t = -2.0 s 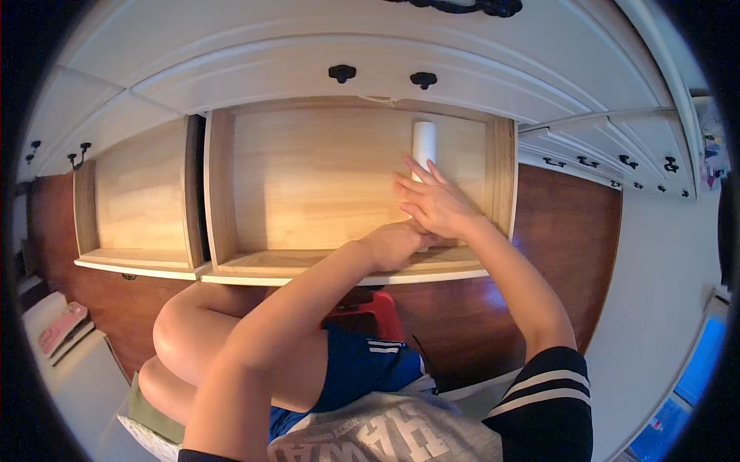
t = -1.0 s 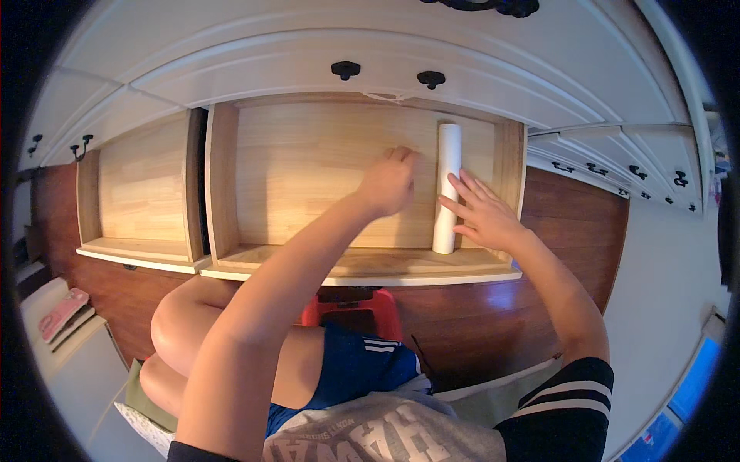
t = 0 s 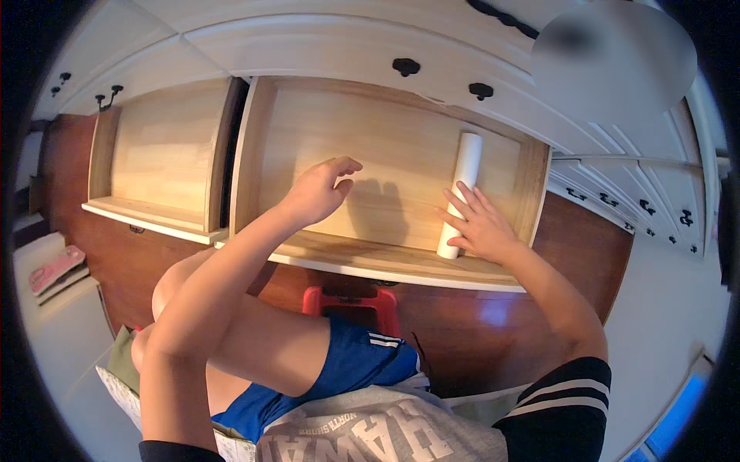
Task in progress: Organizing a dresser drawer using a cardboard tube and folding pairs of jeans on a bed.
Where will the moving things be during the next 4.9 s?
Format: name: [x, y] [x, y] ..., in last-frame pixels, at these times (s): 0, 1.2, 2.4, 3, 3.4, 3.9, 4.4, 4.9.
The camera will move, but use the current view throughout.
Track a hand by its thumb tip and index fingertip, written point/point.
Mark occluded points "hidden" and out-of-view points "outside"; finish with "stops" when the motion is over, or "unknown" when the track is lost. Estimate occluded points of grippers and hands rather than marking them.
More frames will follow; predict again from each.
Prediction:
white cardboard tube: [460, 195] [406, 183] [336, 171] [315, 169] [309, 167] [292, 165] [283, 166] [409, 177]
left hand: [348, 182]/[357, 168] [414, 185]/[411, 184] [343, 166]/[353, 157] [320, 149]/[326, 138] [320, 162]/[326, 138] [305, 156]/[312, 131] [290, 124]/[291, 109] [253, 225]/[249, 221]
right hand: [450, 242]/[439, 208] [382, 233]/[366, 212] [294, 213]/[280, 200] [287, 219]/[280, 198] [320, 221]/[295, 197] [288, 214]/[274, 195] [295, 206]/[274, 190] [375, 220]/[373, 212]

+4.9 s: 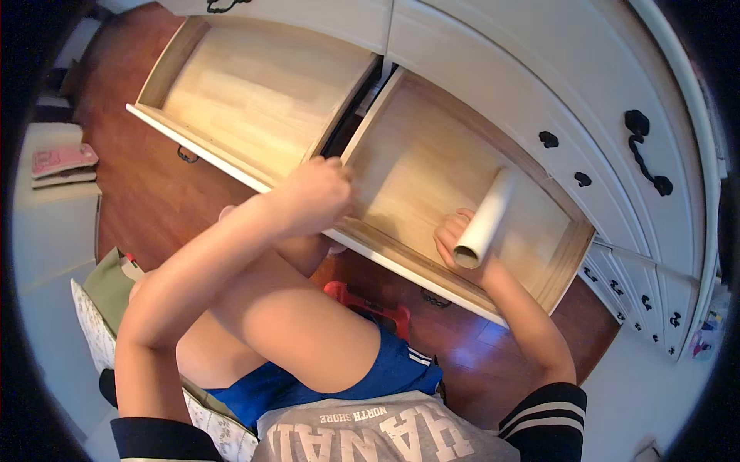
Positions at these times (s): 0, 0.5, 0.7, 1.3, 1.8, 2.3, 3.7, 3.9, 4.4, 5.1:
white cardboard tube: [486, 218] [491, 246] [491, 217] [447, 193] [424, 176] [415, 190] [427, 179] [403, 155] [527, 231] [514, 232]
left hand: [339, 207]/[335, 201] [344, 244]/[344, 225] [340, 249]/[343, 227] [345, 246]/[353, 228] [348, 240]/[356, 233] [352, 247]/[358, 230] [347, 244]/[354, 234] [347, 242]/[358, 232] [334, 243]/[347, 230] [332, 240]/[341, 228]
right hand: [441, 244]/[444, 237] [433, 266]/[430, 253] [436, 251]/[434, 235] [411, 190]/[423, 161] [405, 172]/[397, 139] [399, 193]/[377, 167] [420, 184]/[422, 145] [392, 150]/[413, 115] [523, 247]/[543, 213] [508, 248]/[517, 220]

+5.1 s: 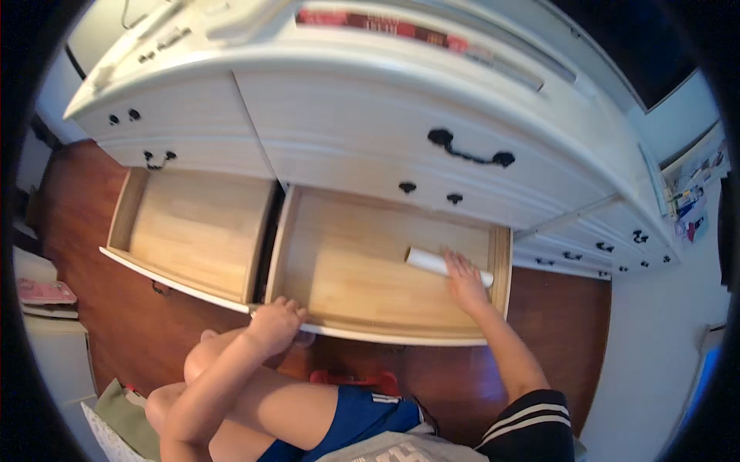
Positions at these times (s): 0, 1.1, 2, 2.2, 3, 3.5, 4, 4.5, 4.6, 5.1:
white cardboard tube: [449, 267] [588, 106] hidden hidden hidden hidden hidden hidden hidden hidden
faded gray-blue Calvin Klein jeans: hidden hidden outside outside outside outside outside outside outside [259, 452]
left hand: [294, 329]/[298, 317] [307, 329]/[306, 306] [186, 418]/[159, 408] outside/[200, 455] outside outside unknown
right hand: [451, 282]/[447, 256] [600, 134]/[615, 91] [197, 458]/[170, 413] outside/[180, 454] unknown

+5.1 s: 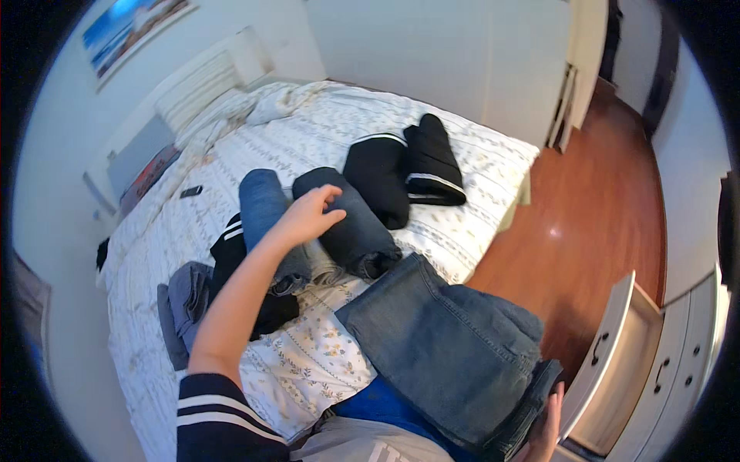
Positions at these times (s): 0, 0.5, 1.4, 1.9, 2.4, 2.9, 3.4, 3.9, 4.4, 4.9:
faded gray-blue Calvin Klein jeans: [445, 352] [449, 359] [445, 360] [453, 357] [474, 382] [450, 371] [447, 369] [513, 357] [504, 337] [679, 135]
rolled dark navy jeans: [349, 225] [349, 232] [323, 203] [322, 194] stops
left hand: [343, 213]/[334, 192] [350, 193]/[327, 186] [335, 154]/[347, 138] [439, 204]/[451, 189] [398, 281]/[399, 267] [490, 347]/[502, 335] [511, 324]/[510, 325] [541, 446]/[595, 375] [552, 343]/[593, 279] unknown
right hand: [548, 396]/[555, 381] [544, 390]/[528, 391] [531, 385]/[533, 379] [519, 406]/[559, 391] [545, 460]/[546, 434] [524, 436]/[532, 423] [517, 444]/[520, 434] [604, 379]/[590, 363] [570, 358]/[594, 303] unknown

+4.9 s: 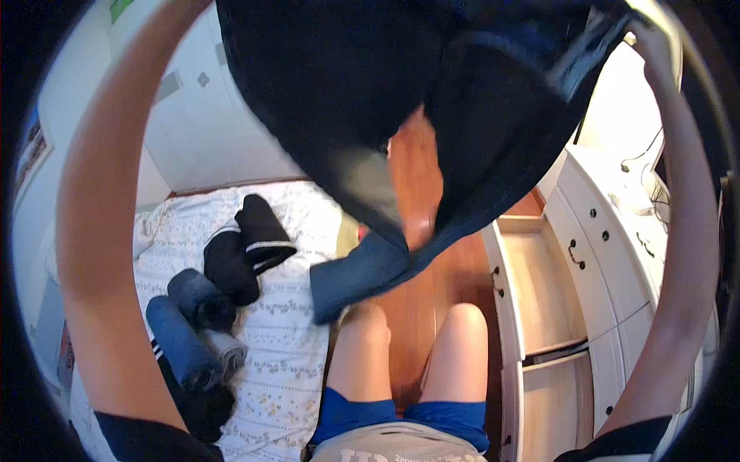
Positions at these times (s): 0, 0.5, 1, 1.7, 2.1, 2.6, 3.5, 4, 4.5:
faded gray-blue Calvin Klein jeans: [422, 98] [463, 113] [408, 332] [402, 363] [408, 360] [402, 366] [404, 369] [406, 365] [408, 362]
left hand: outside outside [324, 266]/[322, 248] [410, 324]/[414, 300] [421, 316]/[421, 309] [414, 358]/[413, 355] [404, 341]/[406, 339] [408, 320]/[408, 310] [412, 316]/[412, 318]
right hand: [633, 26]/[629, 19] [648, 43]/[633, 39] [503, 268]/[511, 242] [420, 404]/[413, 397] [415, 414]/[408, 407] [417, 416]/[411, 394] [407, 420]/[409, 413] [430, 324]/[429, 314] [417, 324]/[416, 318]

